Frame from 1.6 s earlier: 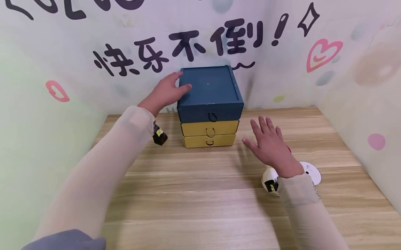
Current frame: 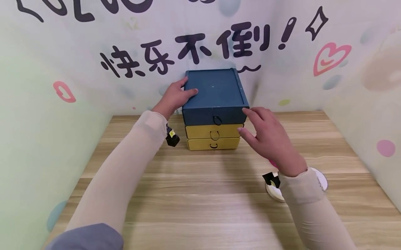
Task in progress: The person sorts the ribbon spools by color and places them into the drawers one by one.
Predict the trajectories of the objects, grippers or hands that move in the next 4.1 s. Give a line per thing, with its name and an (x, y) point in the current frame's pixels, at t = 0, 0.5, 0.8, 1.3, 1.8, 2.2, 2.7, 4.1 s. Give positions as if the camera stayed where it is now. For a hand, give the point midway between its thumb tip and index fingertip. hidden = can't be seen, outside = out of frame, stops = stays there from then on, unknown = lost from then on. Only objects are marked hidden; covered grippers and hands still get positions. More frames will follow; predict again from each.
blue drawer: (216, 116) (216, 116) (216, 116) (215, 116) (215, 119) (216, 122) (216, 128) (218, 138)
right hand: (240, 121) (225, 126) (217, 126) (215, 126) (215, 132) (215, 140) (215, 151) (219, 176)

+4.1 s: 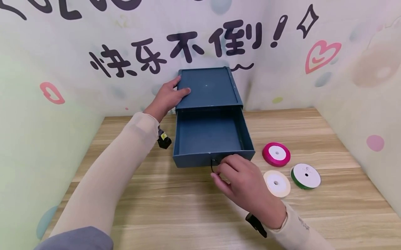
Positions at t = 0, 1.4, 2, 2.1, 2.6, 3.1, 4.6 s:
cream ribbon spool: (276, 183) (276, 183) (276, 183) (276, 183) (276, 183) (275, 182) (280, 167)
right hand: (213, 176) (265, 151) (266, 157) (266, 161) (269, 178) (271, 183) (276, 169)

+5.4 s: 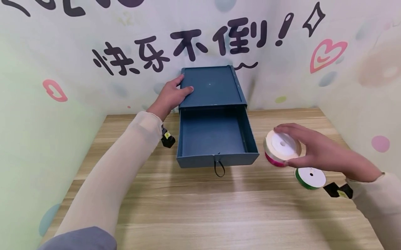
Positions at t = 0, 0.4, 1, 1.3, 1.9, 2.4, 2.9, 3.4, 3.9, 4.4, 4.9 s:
cream ribbon spool: (283, 145) (279, 137) (261, 125) (247, 125) (225, 123) (209, 121) (197, 121) (199, 123) (201, 132) (202, 134) (202, 136)
right hand: (278, 149) (274, 140) (257, 130) (243, 130) (221, 128) (206, 125) (195, 124) (196, 127) (198, 135) (199, 138) (199, 138)

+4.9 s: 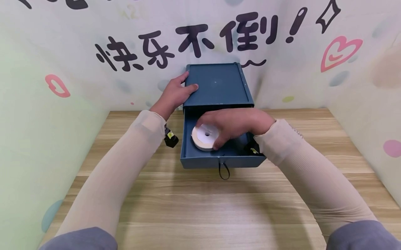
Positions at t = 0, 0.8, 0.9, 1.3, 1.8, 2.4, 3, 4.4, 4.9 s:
blue drawer: (221, 138) (221, 138) (221, 138) (221, 138) (221, 138) (221, 138) (221, 138) (219, 131) (217, 122)
right hand: (204, 139) (207, 130) (207, 129) (209, 125) (220, 117) (238, 139) (236, 149) (227, 130) (225, 112)

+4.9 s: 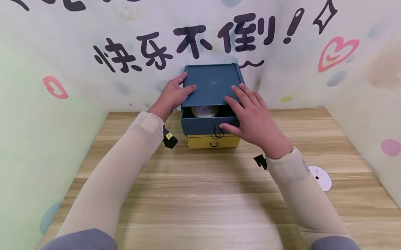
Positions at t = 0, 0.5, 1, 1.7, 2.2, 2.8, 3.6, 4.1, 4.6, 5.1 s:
right hand: (223, 112) (221, 107) (222, 107) (228, 107) (221, 138) (213, 141) (212, 142) (213, 142) (213, 143) (213, 145)

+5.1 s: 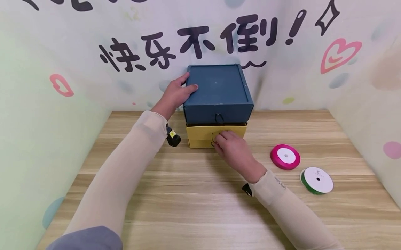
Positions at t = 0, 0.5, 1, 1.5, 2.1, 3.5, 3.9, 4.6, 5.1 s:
yellow drawer: (217, 133) (217, 135) (217, 137) (217, 139) (217, 140) (218, 143) (218, 145) (218, 148) (219, 149)
right hand: (214, 145) (214, 149) (214, 154) (215, 159) (216, 164) (216, 158) (219, 159) (221, 165) (222, 169)

